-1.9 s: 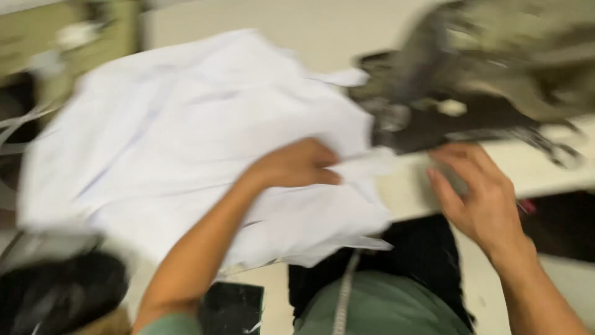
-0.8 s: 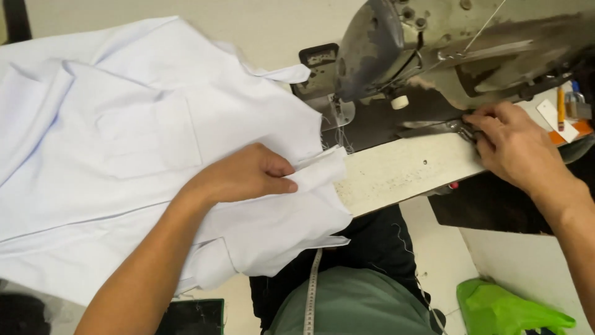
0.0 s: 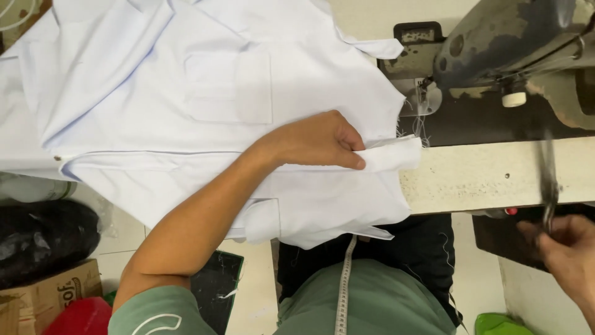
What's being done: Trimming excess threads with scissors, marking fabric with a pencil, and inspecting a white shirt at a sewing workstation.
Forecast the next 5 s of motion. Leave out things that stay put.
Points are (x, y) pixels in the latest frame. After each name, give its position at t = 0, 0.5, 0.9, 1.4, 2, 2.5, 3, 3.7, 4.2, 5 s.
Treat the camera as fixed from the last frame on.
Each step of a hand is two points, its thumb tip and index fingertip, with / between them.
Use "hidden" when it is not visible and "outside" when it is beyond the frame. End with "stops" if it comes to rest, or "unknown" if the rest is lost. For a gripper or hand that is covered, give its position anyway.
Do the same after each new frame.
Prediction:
white shirt: (214, 116) (210, 120) (206, 124) (207, 122) (211, 119) (220, 103) (233, 99) (267, 112) (266, 120) (273, 128)
large metal scissors: (549, 191) (411, 230) (397, 211) (389, 208) (384, 204) (430, 215) (500, 192) (439, 240) (426, 263) (426, 239)
white fabric scrap: (397, 154) (391, 153) (386, 152) (387, 149) (394, 152) (454, 147) (502, 147) (566, 148) stops
white zipper tape ends: hidden hidden hidden hidden hidden (415, 146) (415, 146) (415, 146) (454, 166) (463, 171)
left hand: (361, 165)/(353, 171) (360, 165)/(349, 173) (359, 166)/(343, 174) (363, 169)/(329, 162) (369, 177)/(342, 175) (362, 179)/(366, 173) (350, 165)/(360, 153) (398, 170)/(404, 170) (393, 187)/(384, 185) (403, 191)/(398, 204)
right hand: (523, 226)/(539, 232) (409, 281)/(427, 276) (392, 261)/(409, 258) (381, 248)/(407, 260) (376, 239)/(409, 255) (426, 253)/(425, 272) (467, 215)/(486, 233) (438, 295)/(443, 304) (415, 307)/(434, 322) (404, 282)/(419, 290)

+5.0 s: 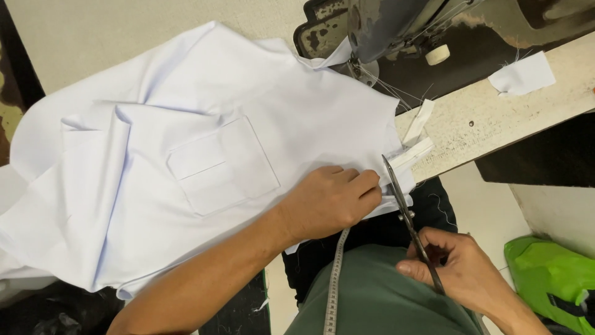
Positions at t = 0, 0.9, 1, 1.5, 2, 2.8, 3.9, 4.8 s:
white shirt: (205, 163) (206, 159) (206, 158) (205, 157) (207, 161) (213, 161) (227, 158) (226, 142)
large metal scissors: (406, 216) (397, 206) (397, 206) (394, 203) (394, 206) (392, 213) (506, 95) (527, 51)
white zipper tape ends: (416, 140) (415, 141) (414, 141) (414, 138) (413, 134) (416, 135) (416, 135) (441, 157)
left hand: (362, 179)/(361, 195) (366, 183)/(365, 196) (366, 184)/(364, 197) (365, 185)/(366, 196) (361, 181)/(363, 194) (361, 181)/(363, 196) (373, 188)/(366, 188) (204, 139)/(151, 113)
right hand: (399, 264)/(417, 266) (382, 251)/(404, 262) (383, 250)/(412, 263) (374, 241)/(402, 255) (379, 242)/(418, 265) (374, 244)/(395, 274) (471, 134)/(506, 151) (455, 150)/(443, 141)

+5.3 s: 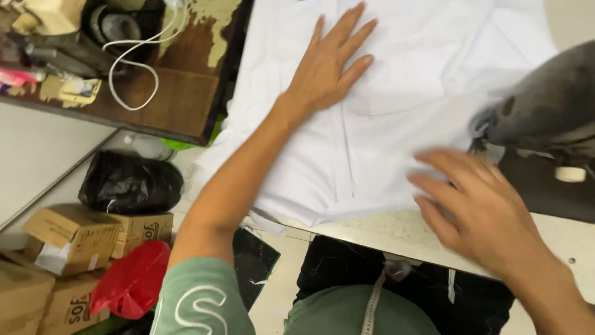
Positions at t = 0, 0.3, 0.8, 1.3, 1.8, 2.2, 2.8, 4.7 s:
white shirt: (372, 107) (347, 107) (313, 132) (331, 137) (325, 135) (319, 139) (310, 141) (337, 138)
left hand: (370, 58)/(375, 22) (283, 114)/(265, 84) (287, 184)/(283, 189) (285, 138)/(294, 118) (296, 141)/(295, 110) (308, 197)/(305, 158) (305, 212)/(301, 211) (326, 208)/(328, 200)
right hand: (422, 199)/(412, 178) (352, 217)/(344, 169) (305, 186)/(302, 162) (303, 167)/(302, 153) (306, 191)/(308, 191) (317, 208)/(311, 172) (316, 221)/(310, 214) outside

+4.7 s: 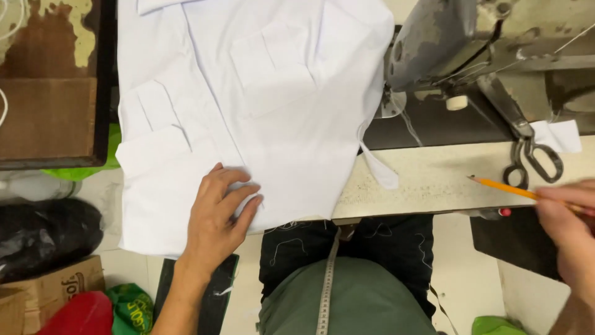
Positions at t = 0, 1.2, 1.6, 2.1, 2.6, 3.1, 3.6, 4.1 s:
white shirt: (251, 121) (222, 145) (229, 147) (247, 141) (254, 136) (241, 135) (243, 134) (273, 126)
yellow pencil: (525, 194) (276, 211) (310, 202) hidden hidden hidden hidden hidden
left hand: (259, 197)/(258, 188) (240, 200)/(237, 194) (246, 201)/(241, 193) (227, 194)/(240, 201) (232, 205)/(235, 209) (220, 207)/(227, 208) (215, 211)/(225, 215) (244, 145)/(244, 104)
right hand: (525, 194)/(522, 185) (263, 212)/(260, 214) (296, 201)/(292, 203) unknown

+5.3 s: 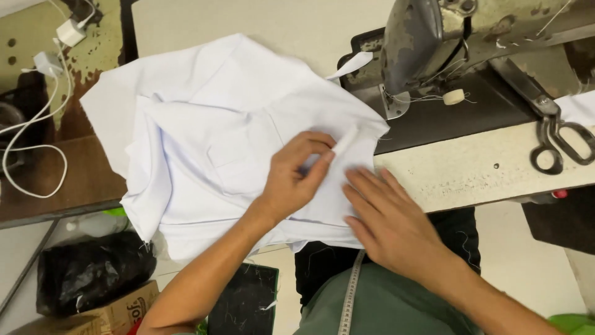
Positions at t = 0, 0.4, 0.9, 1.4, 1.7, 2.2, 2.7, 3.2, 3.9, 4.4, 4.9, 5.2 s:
white shirt: (237, 149) (232, 154) (251, 164) (261, 169) (244, 166) (246, 165) (242, 170) stops
large metal scissors: (546, 107) (546, 107) (546, 107) (546, 107) (544, 117) (446, 258) (427, 235) (424, 231) (412, 225) (408, 229) (408, 235) (410, 235)
left hand: (331, 155)/(334, 159) (370, 154)/(366, 157) (388, 209)/(379, 199) (401, 192)/(394, 154) (393, 195)/(382, 156) (386, 197)/(371, 158) (382, 197)/(365, 158) stops
right hand: (345, 218)/(344, 186) (302, 206)/(300, 161) (399, 222)/(397, 205) (557, 176)/(565, 151) (553, 162)/(567, 165) (460, 323)/(487, 325) (431, 290)/(466, 293) (422, 284)/(454, 286) (409, 273)/(449, 284) (405, 268)/(447, 286) (407, 274)/(446, 295) (410, 277)/(449, 299)

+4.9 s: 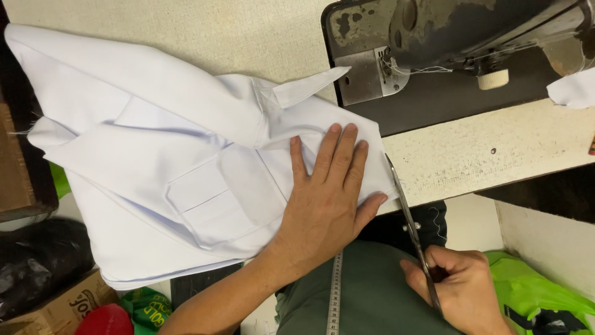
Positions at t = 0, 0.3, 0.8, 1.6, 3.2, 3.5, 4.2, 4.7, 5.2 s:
white shirt: (205, 163) (205, 162) (213, 186) (237, 88) (250, 102) (250, 79) (239, 70) (249, 94) (244, 112)
large metal scissors: (411, 228) (412, 227) (519, 147) (550, 188) hidden hidden hidden hidden hidden
left hand: (386, 192)/(364, 142) (387, 191)/(365, 141) (367, 196)/(360, 157) (317, 19)/outside outside unknown
right hand: (402, 264)/(447, 286) (405, 266)/(449, 289) (476, 178)/(503, 204) (392, 160)/(366, 118) (393, 119)/(396, 124) (371, 135)/(371, 100) (169, 99)/(149, 82) (174, 97)/(179, 106) (234, 203)/(230, 198)

